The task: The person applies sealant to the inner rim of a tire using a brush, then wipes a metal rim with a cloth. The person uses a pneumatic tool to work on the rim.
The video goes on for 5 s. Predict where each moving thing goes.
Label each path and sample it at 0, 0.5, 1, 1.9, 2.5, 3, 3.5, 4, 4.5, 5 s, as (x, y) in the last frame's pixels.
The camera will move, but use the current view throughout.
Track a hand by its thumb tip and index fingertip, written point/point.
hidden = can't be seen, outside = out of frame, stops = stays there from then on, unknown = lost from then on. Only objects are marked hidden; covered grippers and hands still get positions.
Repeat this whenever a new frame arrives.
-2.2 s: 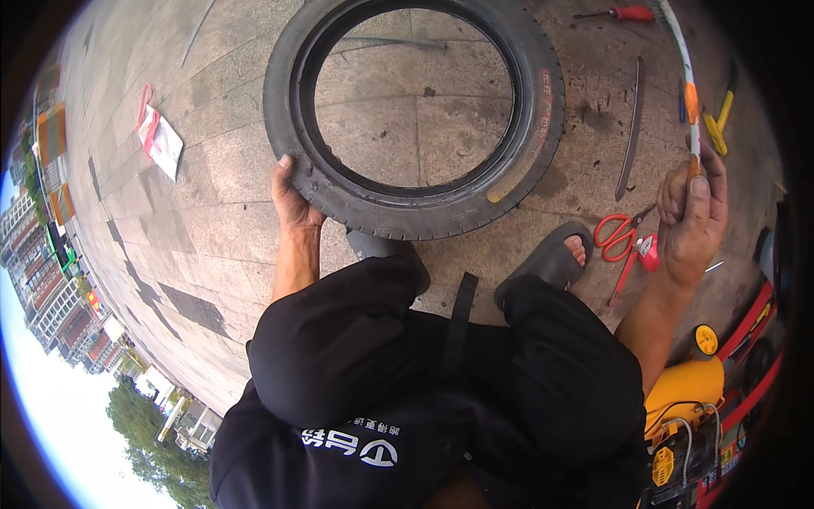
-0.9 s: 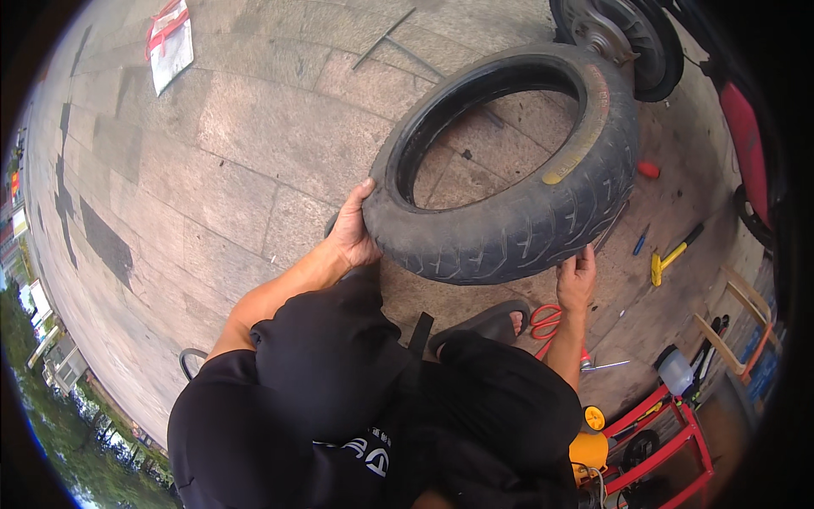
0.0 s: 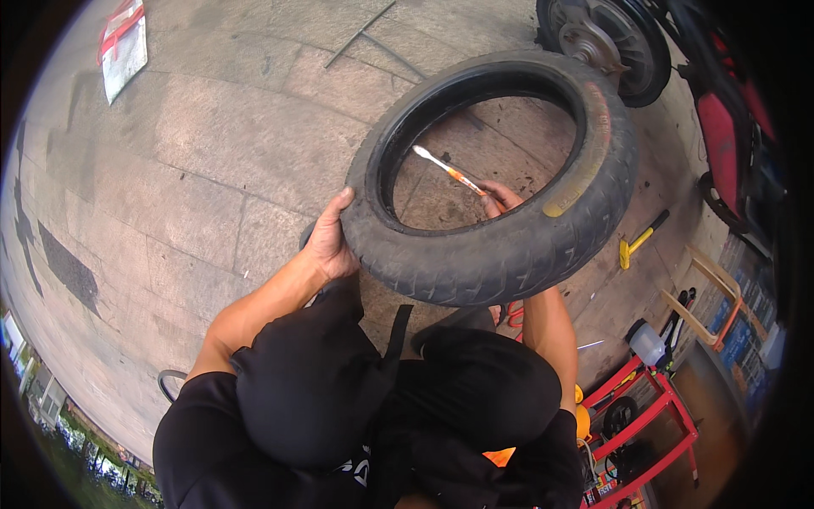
black rubber tire: (490, 176) (357, 68) (214, 88) stops
orange and white toothbrush: (455, 174) (506, 177) (546, 163) (590, 283) (584, 284) (584, 284) (584, 284) (584, 284) hidden hidden
left hand: (347, 188)/(383, 194) (230, 151)/(256, 130) (169, 164)/(182, 160) outside outside (728, 385)/(700, 250) unknown
right hand: (485, 198)/(478, 187) (515, 208)/(513, 204) (559, 191)/(551, 192) (565, 271)/(572, 272) (582, 308)/(577, 302) (594, 426)/(582, 419) (753, 306)/(737, 295) unknown

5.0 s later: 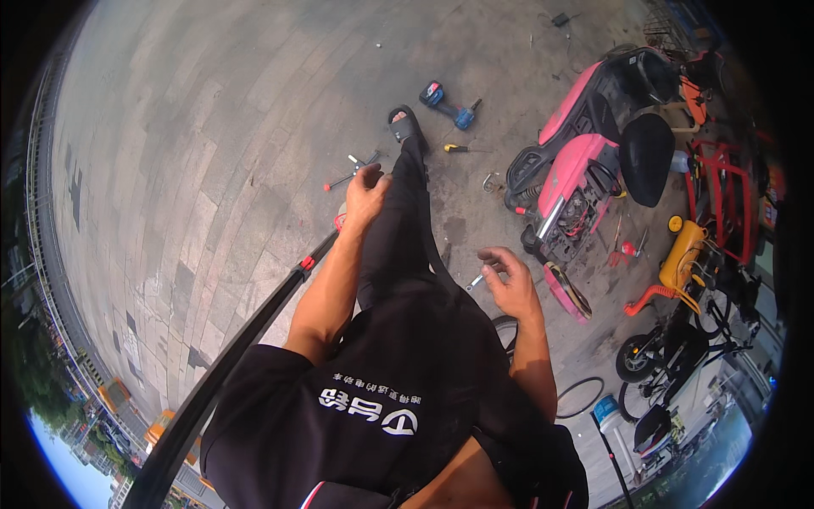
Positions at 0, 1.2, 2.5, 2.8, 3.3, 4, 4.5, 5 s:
dirty gray-brown cloth: hidden hidden hidden hidden hidden hidden outside (169, 38)
left hand: (386, 179)/(375, 168) outside outside unknown

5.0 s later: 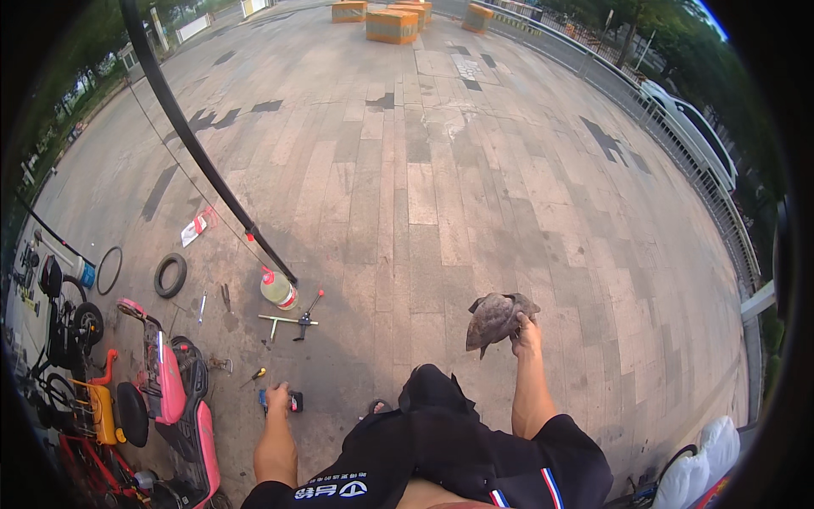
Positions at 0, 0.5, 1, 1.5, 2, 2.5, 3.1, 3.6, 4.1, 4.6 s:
dirty gray-brown cloth: (497, 319) (400, 193) (275, 137) (188, 153) (127, 211) (87, 280) (110, 363) (144, 367) (159, 372) (159, 369)
left hand: (287, 384)/(286, 385) (343, 213)/(345, 225) (272, 136)/(273, 140) (197, 152)/(191, 153) (139, 199)/(135, 207) (141, 281)/(144, 292) (156, 288)/(165, 286) (152, 353)/(158, 355) (185, 396)/(192, 397) (169, 392)/(175, 393)
right hand: (517, 313)/(520, 309) (404, 184)/(410, 186) (298, 136)/(298, 142) (194, 144)/(195, 153) (129, 205)/(123, 208) (82, 276)/(76, 278) (106, 363)/(105, 373) (141, 378)/(144, 388) (162, 387)/(166, 395) (169, 379)/(173, 388)

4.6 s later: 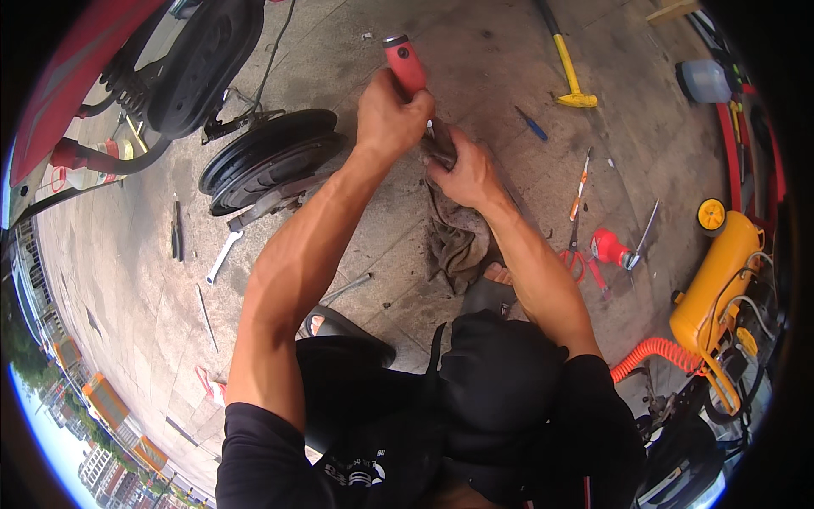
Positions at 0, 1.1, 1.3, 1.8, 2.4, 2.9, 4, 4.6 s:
dirty gray-brown cloth: (455, 229) (479, 221) (459, 244) (448, 220) (257, 150) (271, 142) (432, 162) (406, 120)
red-handled screwdriver: (413, 84) (387, 71) (491, 112) (556, 171) (559, 179) stops
black metal wheel rim with hub motor: (270, 162) (270, 162) (270, 162) (270, 162) (269, 175) (255, 172) (272, 166) (322, 118)
left hand: (419, 86)/(404, 80) (383, 52)/(377, 52) (497, 105)/(486, 105) (577, 182)/(563, 183) (245, 186)/(224, 143) (222, 203)/(207, 173) (251, 174)/(253, 141) (292, 132)/(295, 87)
right hand: (432, 167)/(438, 135) (520, 171)/(516, 162) (470, 232)/(472, 222) (466, 246)/(465, 224) (305, 144)/(272, 137) (310, 129)/(287, 124) (421, 107)/(409, 85) (399, 73)/(368, 52)

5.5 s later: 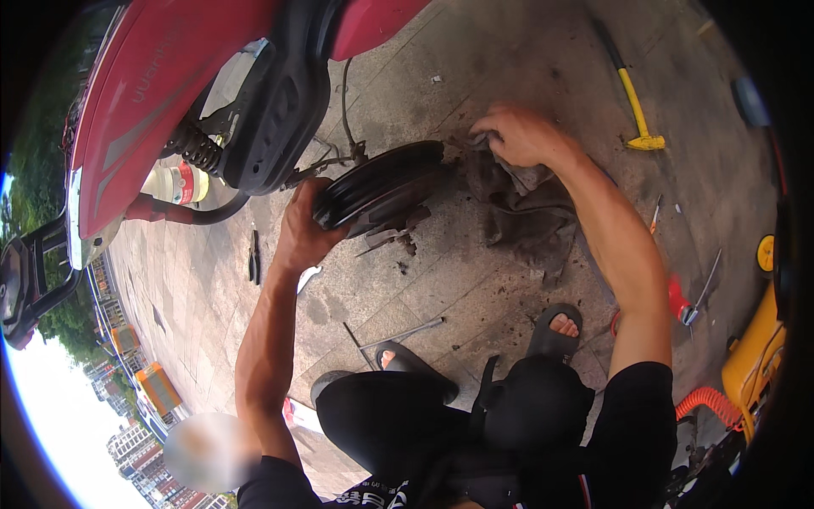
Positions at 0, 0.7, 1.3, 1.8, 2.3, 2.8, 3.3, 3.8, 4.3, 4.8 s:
dirty gray-brown cloth: (519, 206) (458, 210) (513, 213) (362, 185) (478, 184) (478, 210) (533, 196) (516, 194) (509, 177) (529, 159)
black metal wheel rim with hub motor: (382, 188) (373, 205) (391, 189) (387, 202) (396, 191) (369, 198) (392, 172) (398, 159) stops
left hand: (349, 219)/(329, 180) (354, 220)/(337, 183) (349, 224)/(334, 187) (354, 225)/(343, 184) (347, 227)/(332, 190) (342, 229)/(319, 186) (372, 197)/(361, 159) (362, 199)/(339, 162) (362, 200)/(345, 163) (356, 194)/(336, 159)
right hand: (492, 138)/(472, 128) (393, 178)/(374, 179) (494, 173)/(480, 169) (392, 203)/(374, 194) (466, 156)/(445, 147) (443, 172)/(429, 158) (547, 158)/(534, 138) (481, 133)/(464, 132) (486, 100)/(478, 101) (490, 95)/(468, 91)

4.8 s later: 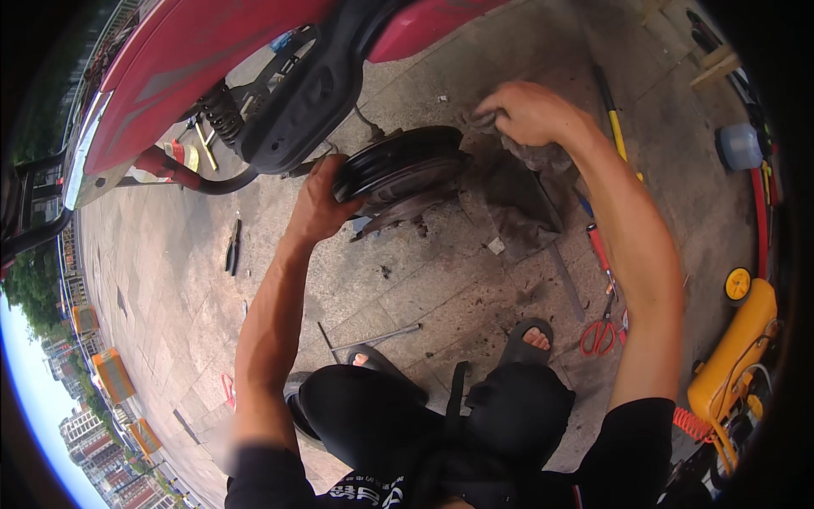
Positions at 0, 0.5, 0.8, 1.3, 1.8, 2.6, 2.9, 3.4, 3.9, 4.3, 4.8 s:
dirty gray-brown cloth: (524, 178) (514, 195) (480, 197) (492, 188) (484, 179) (478, 177) (465, 183) (496, 194) (518, 183) (480, 199) (504, 174)
black metal wheel rim with hub motor: (401, 171) (394, 171) (381, 179) (396, 171) (395, 175) (377, 180) (397, 173) (412, 171) (411, 168) (402, 173) (413, 189)
left hand: (360, 191)/(346, 154) (354, 201)/(340, 163) (356, 203)/(339, 161) (359, 198)/(343, 164) (372, 195)/(354, 158) (336, 213)/(318, 176) (391, 192)/(382, 141) (378, 179)/(373, 144) (378, 179)/(376, 138) (375, 188)/(371, 148) (374, 204)/(373, 169)
right hand: (498, 118)/(478, 112) (465, 141)/(449, 145) (420, 144)/(408, 147) (463, 128)/(456, 134) (453, 130)/(440, 126) (464, 131)/(440, 117) (459, 150)/(440, 136) (487, 157)/(474, 135) (527, 156)/(510, 148) (455, 158)/(431, 161) (510, 139)/(508, 118)

